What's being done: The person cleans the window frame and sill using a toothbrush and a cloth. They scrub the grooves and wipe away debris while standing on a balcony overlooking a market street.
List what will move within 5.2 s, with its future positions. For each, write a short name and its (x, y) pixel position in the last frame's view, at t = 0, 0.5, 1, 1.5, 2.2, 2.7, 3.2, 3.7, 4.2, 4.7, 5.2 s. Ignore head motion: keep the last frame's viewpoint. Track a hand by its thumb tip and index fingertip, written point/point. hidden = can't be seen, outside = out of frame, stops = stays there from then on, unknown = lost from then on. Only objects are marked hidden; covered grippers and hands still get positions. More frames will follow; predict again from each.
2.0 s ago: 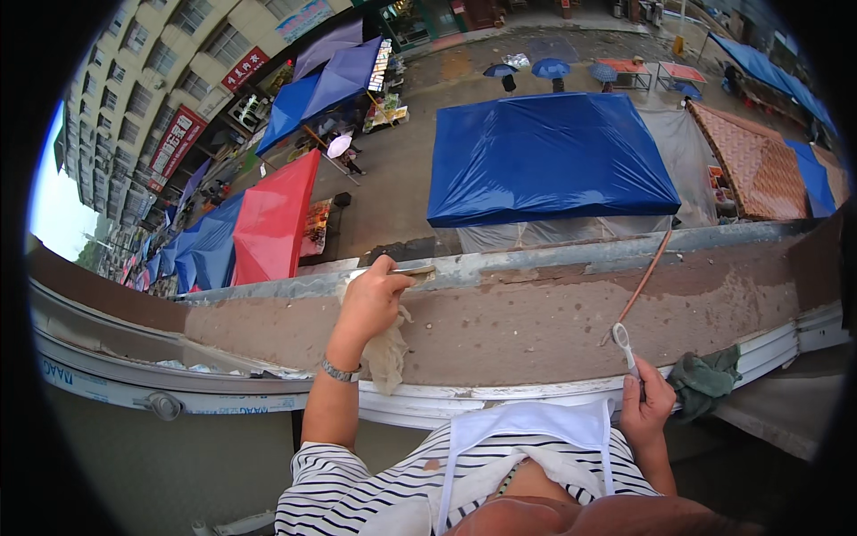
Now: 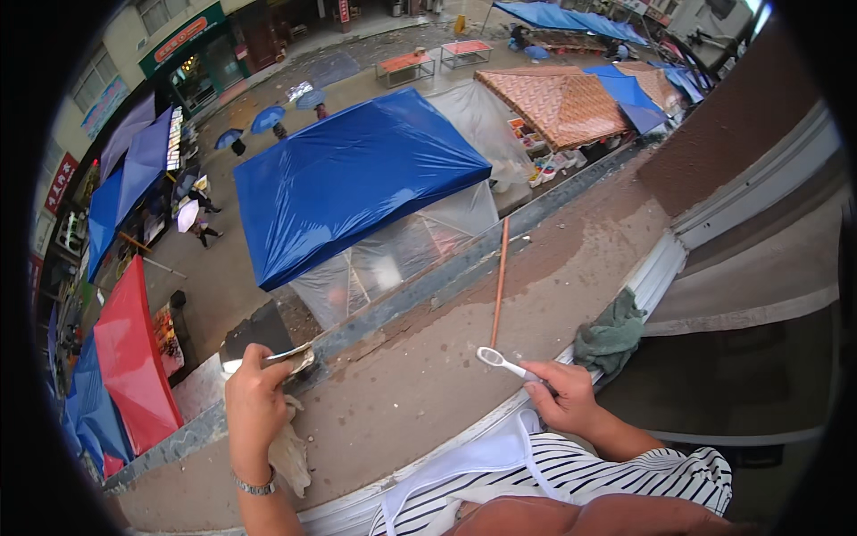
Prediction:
white toothbrush: (513, 367) (509, 366) (507, 367) (519, 366) (522, 361) (527, 358) (532, 365) (529, 359) (518, 348) (511, 340) (501, 354)
beige rag bunched with small scraper: (279, 402) (290, 387) (289, 381) (280, 361) (266, 366) (243, 348) (264, 327) (216, 333) (259, 433) (315, 533) outside
left hand: (279, 379)/(292, 364) (281, 369)/(296, 356) (279, 366)/(292, 354) (274, 363)/(287, 349) (279, 360)/(291, 345) (285, 346)/(284, 348) (312, 332)/(305, 327) (278, 322)/(274, 325) (274, 424)/(274, 426) (313, 527)/(308, 527) outside
right hand: (532, 384)/(528, 363) (526, 387)/(523, 364) (526, 387)/(523, 365) (529, 385)/(526, 363) (535, 381)/(531, 362) (538, 379)/(534, 360) (540, 383)/(535, 362) (539, 382)/(535, 361) (534, 373)/(528, 354) (532, 364)/(526, 347) (524, 376)/(517, 357)

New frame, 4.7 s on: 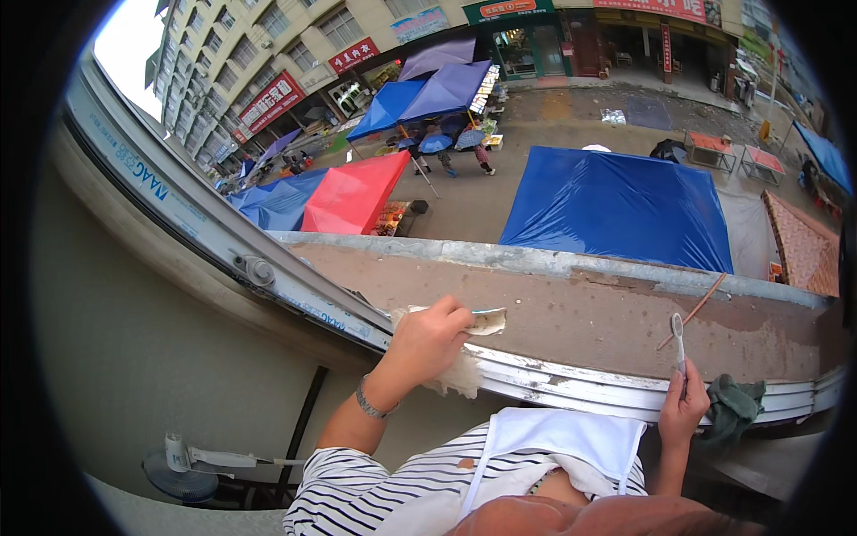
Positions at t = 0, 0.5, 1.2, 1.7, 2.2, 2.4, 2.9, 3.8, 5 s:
white toothbrush: (680, 344) (672, 340) (518, 364) (597, 353) (605, 342) (602, 345) (565, 352) (530, 380) (538, 379)
beige rag bunched with small scraper: (462, 338) (438, 359) (436, 372) (446, 361) (433, 383) (444, 362) (448, 362) (437, 368) (378, 387)
left hand: (465, 334)/(466, 328) (431, 351)/(434, 347) (426, 365)/(429, 359) (438, 365)/(441, 359) (421, 383)/(425, 373) (434, 363)/(440, 359) (443, 355)/(448, 349) (430, 362)/(434, 359) (373, 383)/(375, 376)
right hand: (680, 374)/(685, 359) (671, 371)/(679, 349) (551, 383)/(529, 365) (628, 374)/(611, 353) (635, 364)/(620, 335) (637, 368)/(619, 339) (600, 377)/(581, 354) (569, 408)/(546, 385) (570, 389)/(544, 375)

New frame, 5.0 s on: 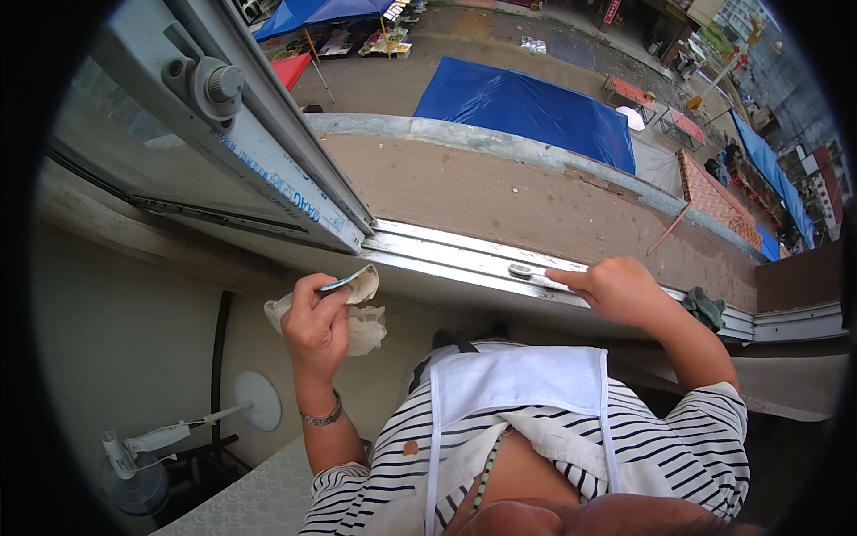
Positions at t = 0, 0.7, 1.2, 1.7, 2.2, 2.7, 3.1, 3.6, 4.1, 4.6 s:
white toothbrush: (541, 277) (484, 257) (442, 259) (408, 258) (392, 256) (393, 236) (441, 243) (442, 245) (439, 246) (474, 261)
beige rag bunched with small scraper: (351, 306) (338, 298) (332, 299) (320, 331) (329, 323) (339, 323) (341, 321) (355, 314) (362, 311) (363, 305)
left hand: (341, 301)/(346, 290) (327, 295)/(330, 282) (322, 297)/(325, 285) (313, 325)/(313, 317) (326, 320)/(324, 311) (336, 319)/(336, 310) (336, 318)/(335, 308) (348, 312)/(348, 303) (355, 310)/(356, 301) (356, 304)/(357, 295)
right hand: (579, 287)/(547, 273) (537, 278)/(494, 257) (496, 275)/(459, 258) (470, 263)/(419, 255) (446, 269)/(403, 256) (448, 246)/(405, 233) (484, 250)/(440, 242) (496, 261)/(455, 243) (498, 256)/(449, 244) (536, 276)/(489, 257)

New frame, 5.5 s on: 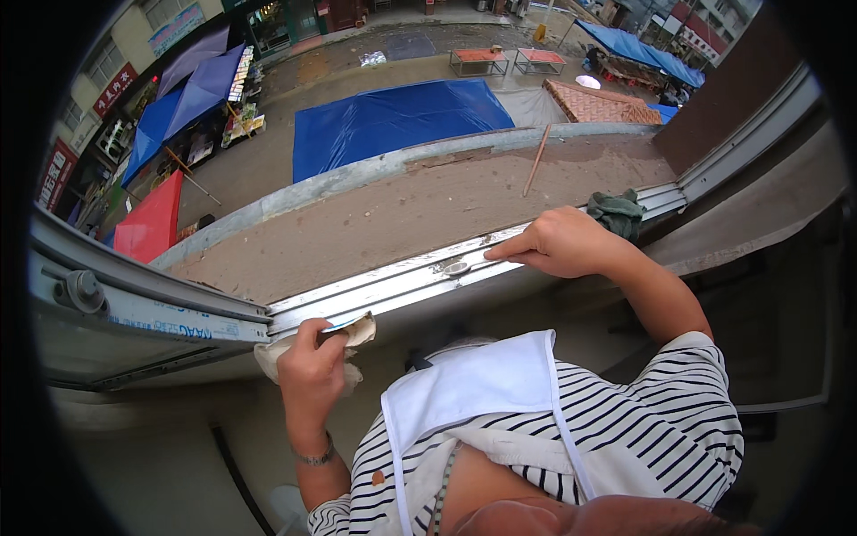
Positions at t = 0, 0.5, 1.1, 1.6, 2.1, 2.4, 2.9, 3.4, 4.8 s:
white toothbrush: (482, 263) (559, 250) (541, 262) (442, 294) (511, 270) (426, 295) (512, 268) (450, 287) (451, 270)
beige rag bunched with small scraper: (343, 344) (364, 308) (360, 309) (344, 311) (333, 314) (332, 313) (319, 322) (306, 325) (345, 292)
left hand: (340, 347)/(343, 338) (385, 316)/(387, 312) (393, 320)/(400, 305) (390, 322)/(402, 307) (374, 328)/(388, 312) (368, 327)/(384, 311) (351, 332)/(366, 316) (348, 332)/(361, 318) (389, 303)/(393, 295)
right hand: (520, 258)/(498, 255) (585, 252)/(570, 247) (573, 271)/(553, 261) (489, 301)/(463, 289) (552, 276)/(524, 266) (483, 303)/(449, 291) (550, 271)/(525, 264) (493, 293)/(463, 283) (498, 271)/(464, 264)

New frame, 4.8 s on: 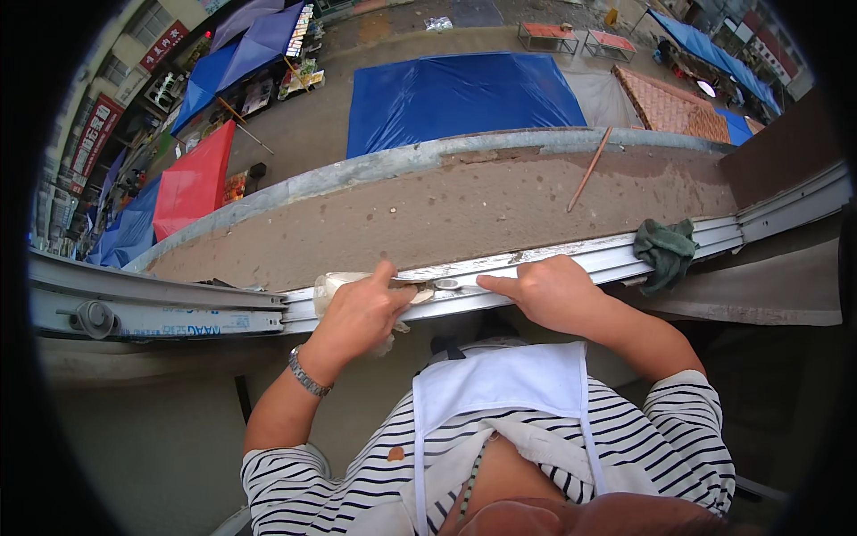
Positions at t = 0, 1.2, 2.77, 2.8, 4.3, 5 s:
white toothbrush: (471, 284) (500, 275) (472, 271) (477, 270) (572, 250) (564, 251)
beige rag bunched with small scraper: (359, 292) (340, 300) (316, 305) (316, 305) (338, 162) (366, 117)
left hand: (403, 309)/(408, 300) (372, 309)/(384, 298) (334, 309)/(351, 298) (336, 310)/(352, 300) (362, 156)/(370, 152) (413, 126)/(410, 127)
right hand: (521, 293)/(486, 279) (542, 287)/(515, 271) (508, 287)/(483, 270) (511, 287)/(487, 270) (578, 263)/(582, 238) (572, 265)/(579, 237)

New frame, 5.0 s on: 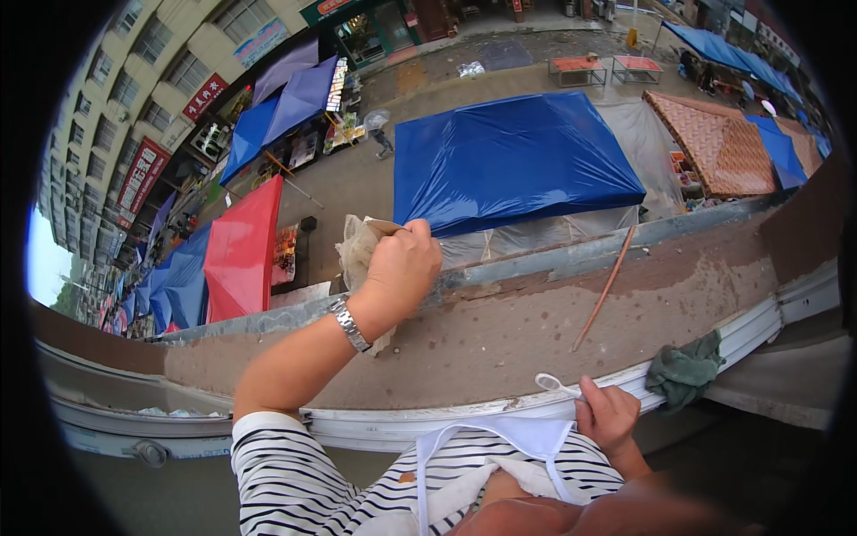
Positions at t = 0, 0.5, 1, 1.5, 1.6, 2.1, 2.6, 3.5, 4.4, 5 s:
white toothbrush: (566, 390) (564, 383) (564, 369) (644, 359) (672, 340) (703, 323) (679, 326) (794, 315) (762, 288) (607, 366)
beige rag bunched with small scraper: (364, 252) (334, 284) (314, 410) (369, 434) (376, 434) (382, 420) (379, 418) (373, 403) (367, 399) (370, 395)
dark green cloth: (683, 371) (683, 371) (683, 371) (683, 371) (683, 371) (676, 357) (675, 354) (709, 370) (743, 312) (611, 376)
left hand: (413, 256)/(411, 256) (353, 276)/(355, 270) (307, 405)/(310, 405) (369, 429)/(369, 427) (374, 426)/(374, 426) (383, 418)/(381, 417) (382, 420)/(379, 418) (371, 411)/(372, 407) (365, 408)/(366, 403) (377, 408)/(379, 390)
right hand: (576, 400)/(582, 378) (577, 396)/(582, 378) (577, 386)/(582, 368) (639, 378)/(653, 361) (668, 366)/(676, 354) (689, 343)/(706, 338) (668, 351)/(685, 362) (765, 328)/(748, 327) (751, 302)/(756, 312) (608, 391)/(618, 391)

